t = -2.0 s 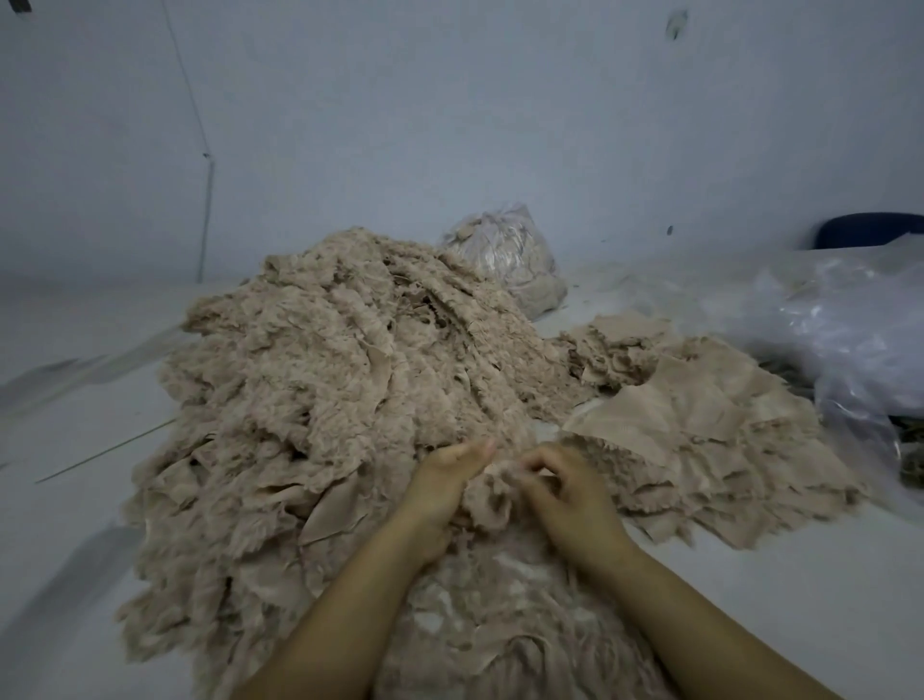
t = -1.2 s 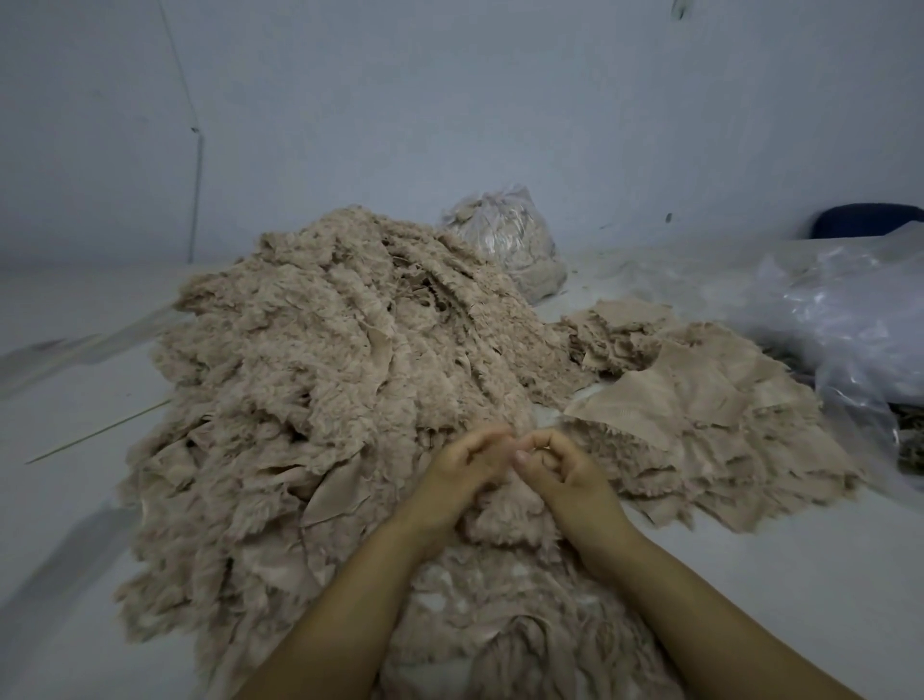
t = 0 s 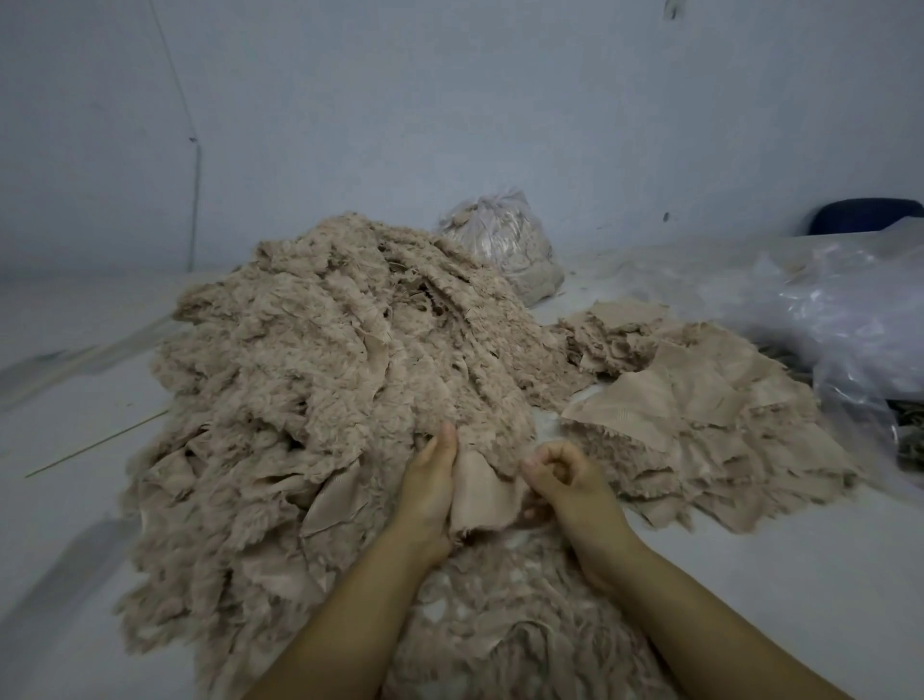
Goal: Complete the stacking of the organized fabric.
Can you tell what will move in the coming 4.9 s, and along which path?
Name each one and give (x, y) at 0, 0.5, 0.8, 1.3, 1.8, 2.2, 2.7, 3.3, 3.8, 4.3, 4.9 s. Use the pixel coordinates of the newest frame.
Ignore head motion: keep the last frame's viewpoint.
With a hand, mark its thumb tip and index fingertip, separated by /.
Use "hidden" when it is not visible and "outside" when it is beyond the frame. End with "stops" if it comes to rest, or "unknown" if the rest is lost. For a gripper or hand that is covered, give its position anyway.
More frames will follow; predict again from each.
beige frayed fabric square: (485, 494) (523, 516) (475, 473) (506, 499) (526, 487) (532, 445) (636, 411) stops
beige frayed fabric square: hidden hidden hidden hidden hidden hidden (485, 450) (482, 459) (508, 471) (519, 469) (516, 484)
left hand: (455, 421)/(485, 433) (514, 451)/(531, 468) (445, 410)/(486, 425) (470, 425)/(484, 446) (436, 411)/(456, 428) (498, 437)/(504, 436) (477, 465)/(464, 434) (450, 452)/(470, 446) (480, 453)/(482, 476) (463, 432)/(468, 415) (500, 440)/(508, 451)
right hand: (512, 461)/(521, 466) (552, 431)/(565, 472) (518, 459)/(551, 520) (507, 451)/(533, 479) (525, 417)/(528, 444) (536, 388)/(525, 412) (486, 458)/(494, 436) (482, 505)/(487, 461) (473, 497)/(496, 444) (524, 451)/(537, 461) (525, 488)/(520, 470)

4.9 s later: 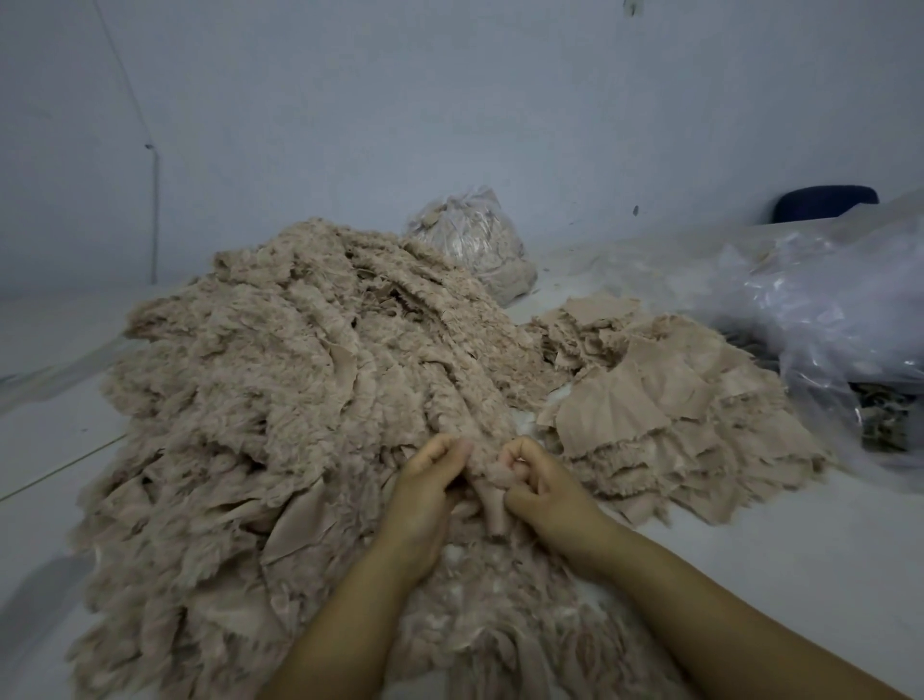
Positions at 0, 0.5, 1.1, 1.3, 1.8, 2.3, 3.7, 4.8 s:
beige frayed fabric square: (492, 491) (493, 484) (507, 472) (497, 492) (495, 496) (492, 500) (497, 498) (499, 445)
left hand: (473, 446)/(482, 458) (468, 446)/(478, 438) (487, 454)/(482, 467) (480, 436)/(493, 480) (481, 427)/(485, 457) (460, 436)/(479, 428) (453, 424)/(461, 457) (478, 441)/(485, 434)
right hand: (501, 494)/(495, 476) (477, 464)/(479, 459) (524, 424)/(538, 446) (510, 431)/(508, 462) (490, 442)/(488, 457) (488, 459)/(470, 464) (488, 449)/(502, 475) (528, 434)/(518, 437)

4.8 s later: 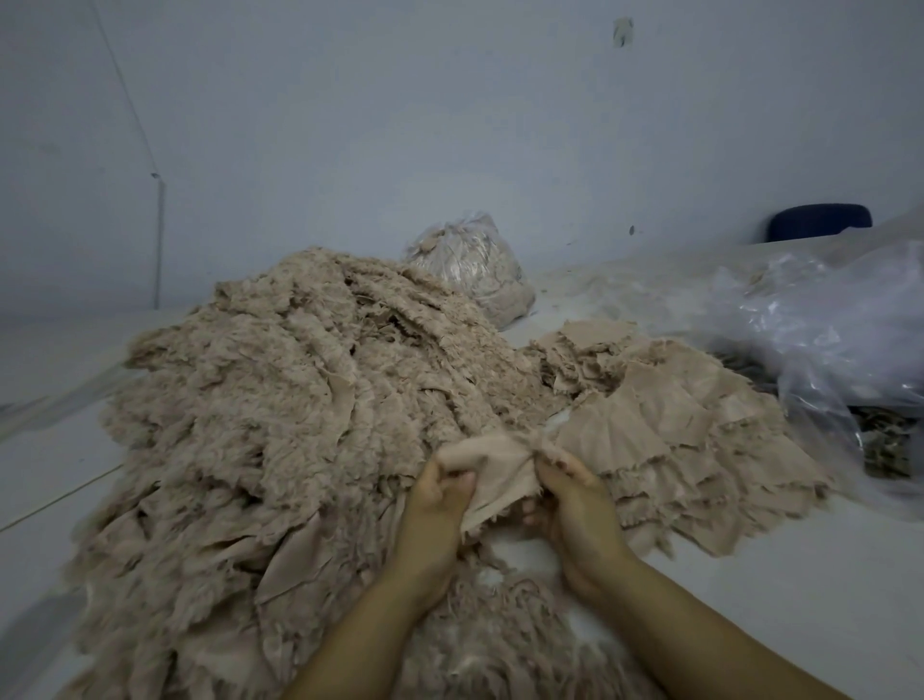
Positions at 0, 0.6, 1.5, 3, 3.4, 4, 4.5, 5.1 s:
beige frayed fabric square: (497, 476) (493, 493) (580, 443) (580, 443) (580, 443) hidden hidden hidden
beige frayed fabric scrap: hidden hidden (449, 531) (491, 532) (483, 506) (590, 432) stops
beige frayed fabric square: hidden hidden hidden hidden hidden (468, 502) (489, 504) (491, 525)
left hand: (475, 471)/(483, 464) (462, 462)/(479, 478) (421, 495)/(462, 469) (484, 467)/(500, 481) (468, 476)/(474, 479) (436, 468)/(444, 485) (446, 494)/(467, 491) (425, 482)/(443, 490)
right hand: (526, 464)/(516, 467) (529, 445)/(515, 478) (452, 503)/(462, 518) (498, 453)/(500, 486) (527, 442)/(525, 474) (461, 512)/(492, 525) (520, 476)/(526, 500) (493, 492)/(485, 501)

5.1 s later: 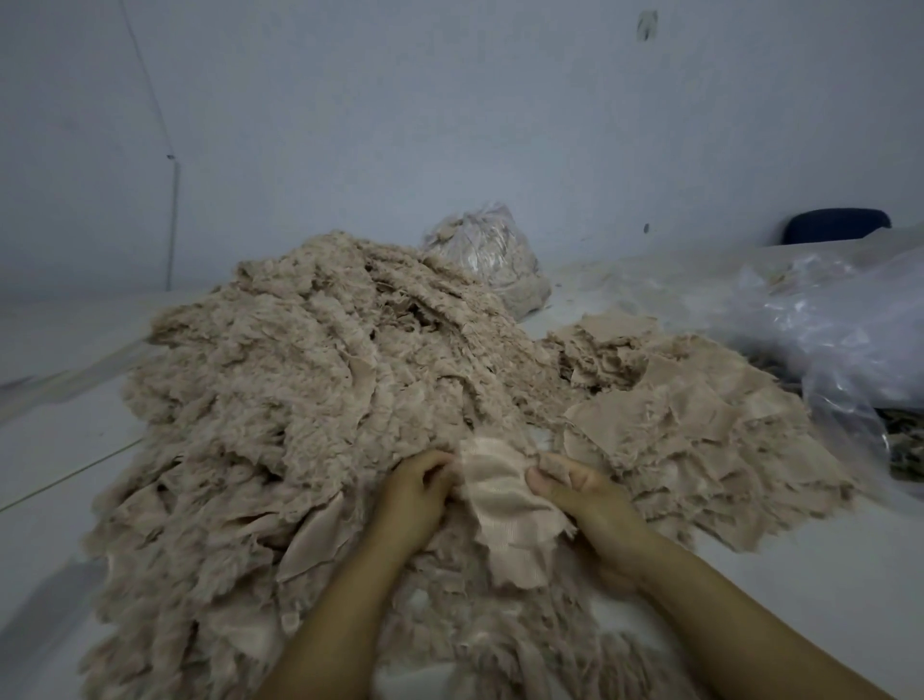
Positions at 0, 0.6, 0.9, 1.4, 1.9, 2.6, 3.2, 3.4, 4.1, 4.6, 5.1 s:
beige frayed fabric square: (513, 512) (503, 528) (495, 518) (450, 498) (503, 504) (611, 418) (627, 417) stops
small beige fabric scrap: hidden hidden hidden hidden hidden hidden hidden (483, 468) (533, 504) (531, 469) (531, 465)
left hand: (445, 468)/(462, 476) (515, 479)/(524, 492) (485, 466)/(489, 477) (428, 441)/(439, 460) (485, 451)/(477, 444) (434, 439)/(444, 448) (446, 453)/(453, 447) (465, 467)/(486, 423) (501, 483)/(505, 468) (524, 472)/(510, 422) (517, 470)/(510, 448)
right hand: (520, 478)/(508, 488) (510, 478)/(508, 480) (539, 455)/(548, 485) (538, 459)/(545, 499) (527, 456)/(520, 468) (622, 375)/(633, 339) (513, 459)/(532, 459) (484, 471)/(507, 492) (511, 479)/(518, 489) (538, 454)/(520, 438) (543, 469)/(535, 456)

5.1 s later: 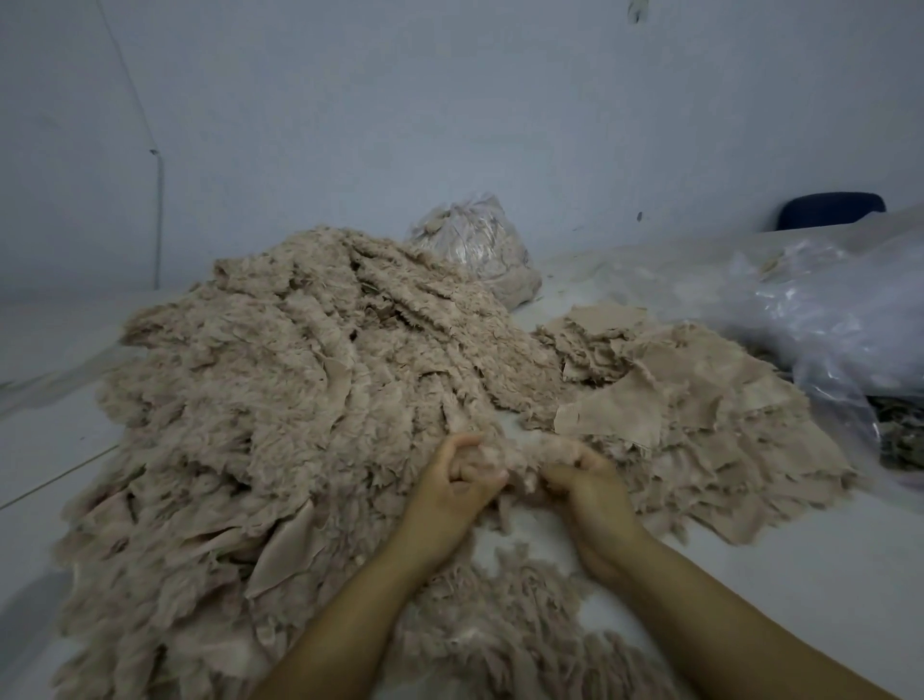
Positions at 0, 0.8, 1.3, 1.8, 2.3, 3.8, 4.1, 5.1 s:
small beige fabric scrap: (515, 462) (508, 506) (593, 421) (593, 421) (593, 421) (593, 421) (593, 421) hidden
crumpled beige fabric scrap: hidden hidden hidden (412, 574) (440, 518) (492, 478) (519, 513) (608, 412)
left hand: (501, 468)/(494, 445) (477, 443)/(490, 464) (423, 505)/(451, 502) (361, 537)/(358, 542) (410, 513)/(409, 516) (484, 468)/(477, 439) (490, 461)/(496, 464) (411, 561)/(425, 556)
right hand: (528, 466)/(520, 453) (514, 454)/(511, 470) (506, 481)/(496, 455) (456, 581)/(482, 609) (489, 463)/(496, 488) (524, 486)/(516, 521) (516, 496)/(508, 468) (557, 447)/(542, 448)

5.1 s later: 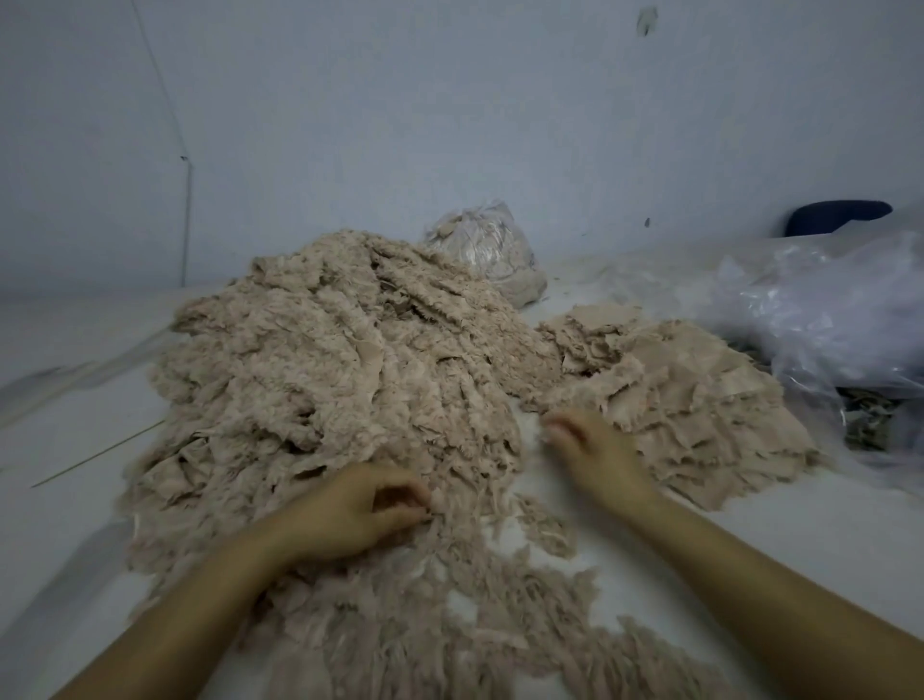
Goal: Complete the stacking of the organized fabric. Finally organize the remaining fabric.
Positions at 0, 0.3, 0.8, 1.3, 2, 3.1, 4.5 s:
long fuzzy beige fabric strip: hidden (448, 520) (435, 485) (452, 495) (502, 480) (542, 419) (608, 398)
clump of fuzzy beige fabric: hidden hidden hidden hidden hidden (392, 435) (412, 476)
left hand: (422, 512)/(435, 508) (349, 544)/(393, 533) (440, 461)/(445, 419) (456, 456)/(470, 464) (461, 470)/(447, 490) (460, 459)/(462, 483) (424, 410)/(431, 433)
right hand: (551, 423)/(538, 425) (494, 498)/(493, 529) (462, 471)/(475, 494) (448, 489)/(472, 489) (539, 417)/(532, 427) (576, 372)/(569, 373) (437, 503)/(451, 466)

